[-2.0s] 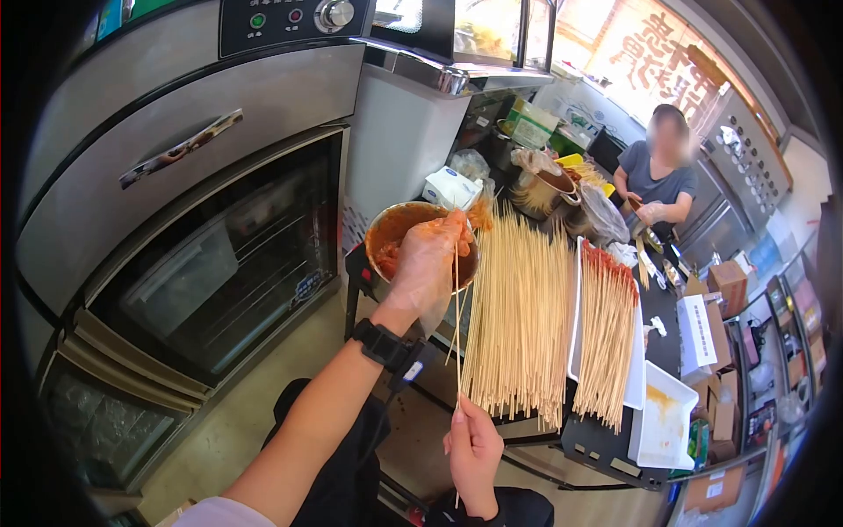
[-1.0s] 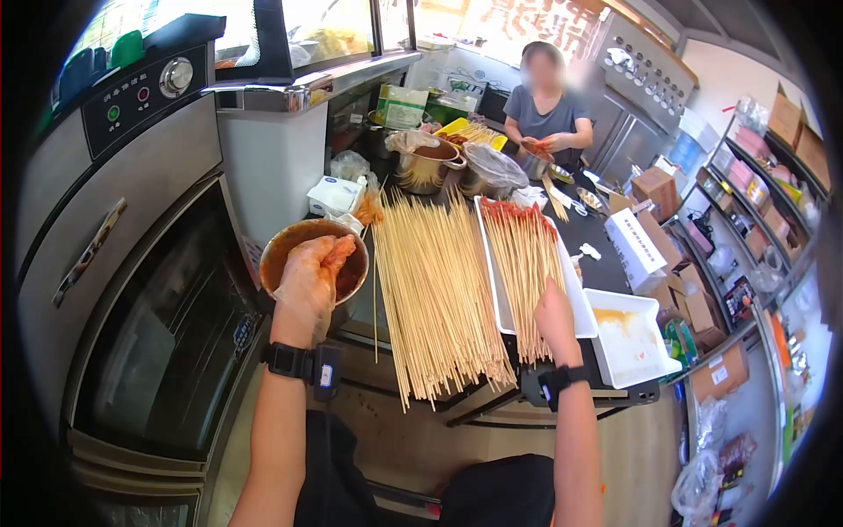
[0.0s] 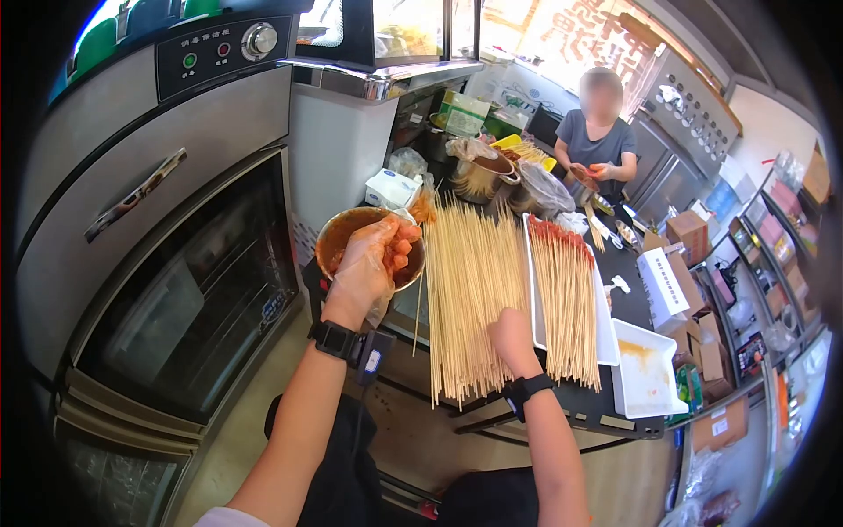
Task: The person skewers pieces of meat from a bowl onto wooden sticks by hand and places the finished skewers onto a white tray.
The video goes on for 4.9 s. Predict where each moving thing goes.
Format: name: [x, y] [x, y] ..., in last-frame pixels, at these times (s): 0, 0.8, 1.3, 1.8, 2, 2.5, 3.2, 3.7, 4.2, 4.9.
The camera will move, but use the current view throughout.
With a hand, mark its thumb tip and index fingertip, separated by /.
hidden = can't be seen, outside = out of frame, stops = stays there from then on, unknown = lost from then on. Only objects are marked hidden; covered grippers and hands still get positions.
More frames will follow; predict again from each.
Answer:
wooden skewer: hidden [534, 266] [456, 355] [443, 346] [443, 347] [430, 354] [425, 349] [602, 301] [589, 301] hidden
left hand: [391, 218]/[402, 223] [393, 217]/[400, 221] [383, 212]/[396, 221] [391, 215]/[399, 218] [392, 218]/[401, 220] [390, 217]/[400, 219] [389, 218]/[399, 223] [370, 212]/[372, 222] [352, 208]/[368, 204] [367, 215]/[380, 208]
right hand: [498, 325]/[501, 326] [528, 306]/[531, 305] [483, 426]/[475, 405] [473, 427]/[468, 403] [472, 429]/[467, 407] [448, 429]/[450, 402] [435, 413]/[439, 385] [590, 328]/[596, 308] [586, 323]/[591, 312] [510, 324]/[511, 322]

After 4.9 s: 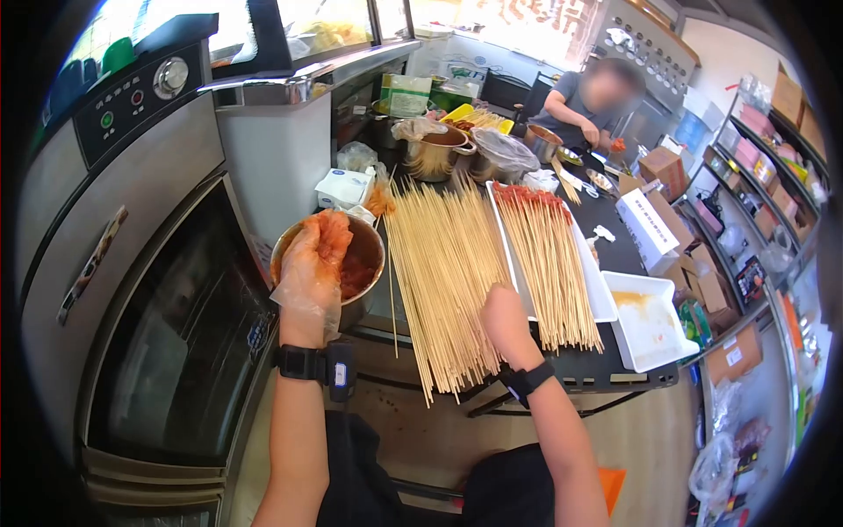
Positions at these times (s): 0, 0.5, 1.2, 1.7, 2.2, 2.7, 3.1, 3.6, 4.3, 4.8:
wooden skewer: hidden [433, 325] [417, 327] [416, 340] [415, 347] [428, 350] [439, 352] [407, 360] [393, 358] [407, 326]
piece of marinated meat: [332, 231] [333, 228] [355, 234] [339, 227] [340, 224] [350, 230] [357, 229] [332, 231] [322, 228] [351, 207]
left hand: [311, 224]/[325, 214] [307, 223]/[322, 217] [340, 225]/[356, 220] [320, 222]/[335, 216] [325, 221]/[337, 213] [340, 224]/[354, 219] [346, 226]/[361, 219] [330, 218]/[345, 222] [323, 216]/[337, 230] [326, 209]/[362, 221]
right hand: [492, 302]/[492, 299] [477, 401]/[471, 376] [444, 393]/[439, 362] [449, 403]/[441, 380] [448, 407]/[441, 384] [464, 407]/[455, 379] [474, 407]/[466, 384] [438, 414]/[430, 387] [418, 406]/[410, 373] [423, 376]/[420, 346]

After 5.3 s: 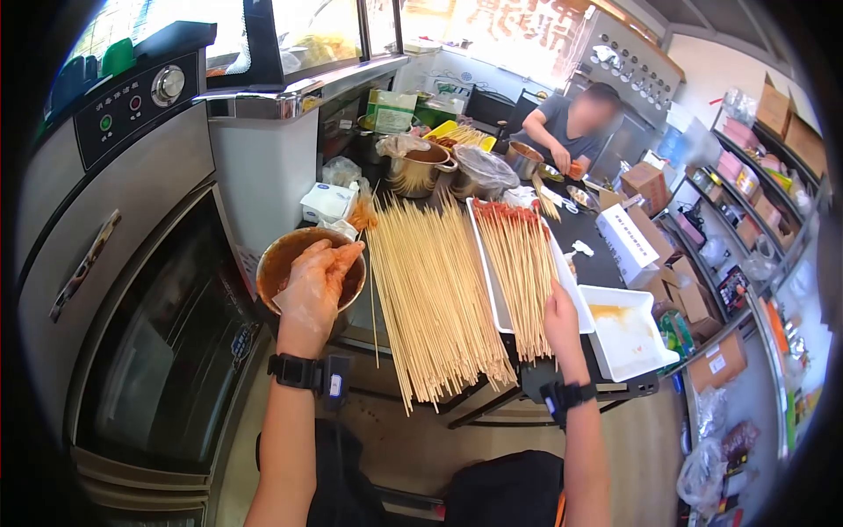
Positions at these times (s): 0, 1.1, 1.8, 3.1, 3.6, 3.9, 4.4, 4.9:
wooden skewer: hidden hidden [401, 345] [383, 366] [387, 364] [398, 354] [473, 320] [401, 366]
piece of marinated meat: hidden hidden [334, 248] [325, 254] [332, 242] [342, 227] [428, 208] [313, 251]
left hand: [343, 262]/[343, 242] [347, 257]/[348, 243] [316, 240]/[330, 230] [314, 239]/[328, 240] [332, 231]/[355, 239] [304, 225]/[345, 236] [333, 228]/[353, 232] [318, 234]/[327, 247]
right hand: [551, 298]/[553, 280] [440, 303]/[442, 302] [433, 414]/[424, 386] [416, 423]/[406, 395] [408, 410]/[402, 382] [418, 407]/[414, 377] [493, 391]/[487, 357] [444, 431]/[432, 402]

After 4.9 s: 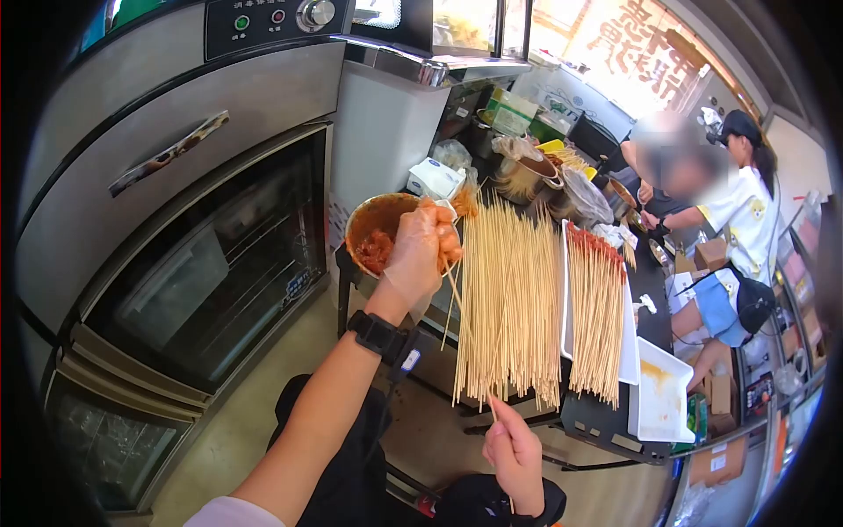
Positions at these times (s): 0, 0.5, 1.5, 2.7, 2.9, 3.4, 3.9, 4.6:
wooden skewer: [477, 356] [456, 354] [464, 351] [476, 357] [459, 356] stops
piece of marinated meat: [433, 219] [419, 204] [430, 200] [435, 221] [426, 212] stops
left hand: [439, 204]/[445, 219] [400, 188]/[425, 186] [417, 194]/[433, 186] [429, 225]/[439, 219] [415, 210]/[429, 208] [420, 201]/[438, 210] stops
right hand: [493, 431]/[492, 400] [481, 440]/[479, 406] [489, 439]/[487, 407] [480, 431]/[480, 400] [475, 435]/[471, 407] [474, 431]/[471, 405] [477, 434]/[477, 408] [480, 436]/[478, 409]

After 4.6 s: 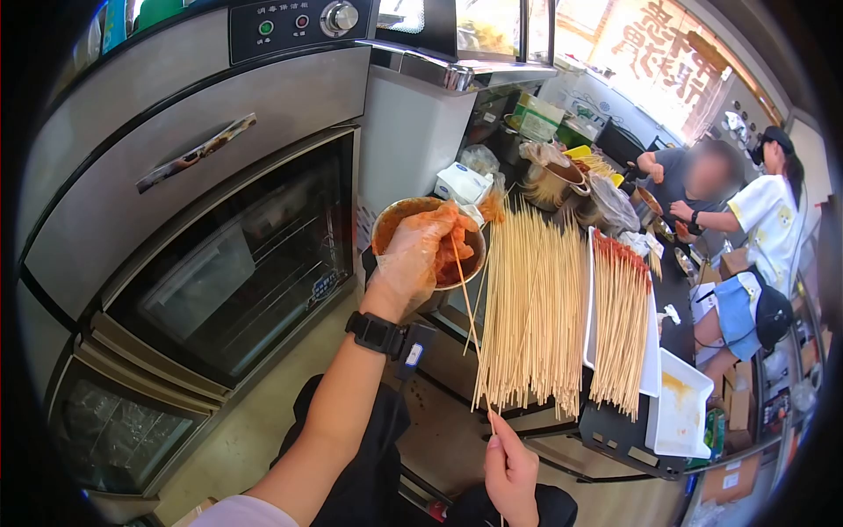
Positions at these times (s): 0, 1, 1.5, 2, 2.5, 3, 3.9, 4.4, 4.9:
wooden skewer: [479, 362] [471, 362] [472, 364] [472, 364] [477, 367] [477, 365] [481, 359] [488, 346] [608, 339]
piece of marinated meat: [450, 219] [441, 214] [442, 214] [443, 215] [452, 224] [455, 226] [452, 227] [473, 220] [626, 233]
left hand: [449, 210]/[465, 220] [435, 208]/[440, 204] [443, 210]/[447, 207] [441, 208]/[451, 206] [451, 212]/[468, 230] [457, 218]/[463, 236] [456, 220]/[466, 244] [463, 206]/[489, 238] [452, 202]/[476, 234]
right hand: [495, 441]/[495, 414] [487, 445]/[490, 415] [490, 447]/[491, 417] [488, 443]/[491, 413] [487, 442]/[491, 412] [486, 444]/[491, 414] [493, 424]/[490, 400] [488, 404]/[489, 377] [597, 381]/[610, 357]

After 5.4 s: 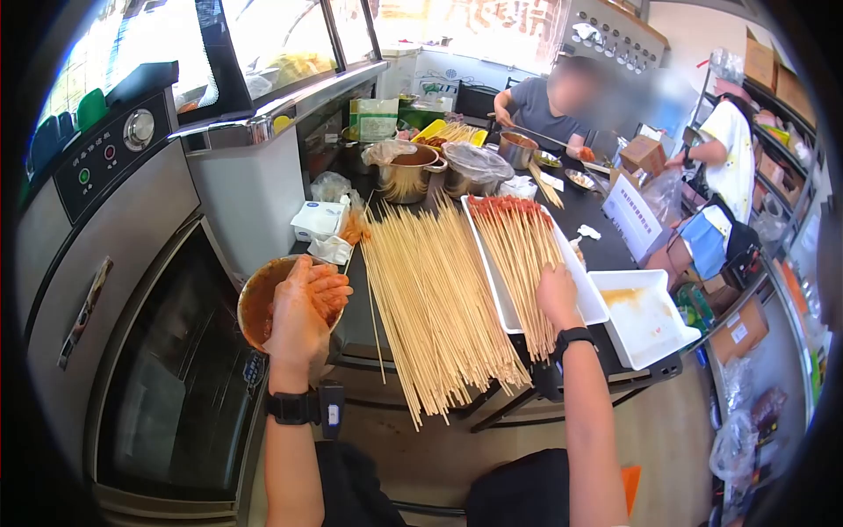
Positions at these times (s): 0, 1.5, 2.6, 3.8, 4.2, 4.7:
wooden skewer: hidden [442, 280] [396, 362] [377, 387] [382, 379] [569, 273]
piece of marinated meat: hidden hidden [312, 264] [303, 272] [311, 261] [543, 207]
left hand: [298, 256]/[329, 269] [323, 322]/[323, 322] [293, 261]/[315, 248] [298, 264]/[314, 256] [295, 251]/[316, 244] [286, 254]/[309, 252]
right hand: [548, 281]/[550, 265] [466, 335]/[474, 343] [437, 420]/[427, 396] [409, 436]/[399, 408] [414, 430]/[405, 406] [571, 297]/[575, 276]

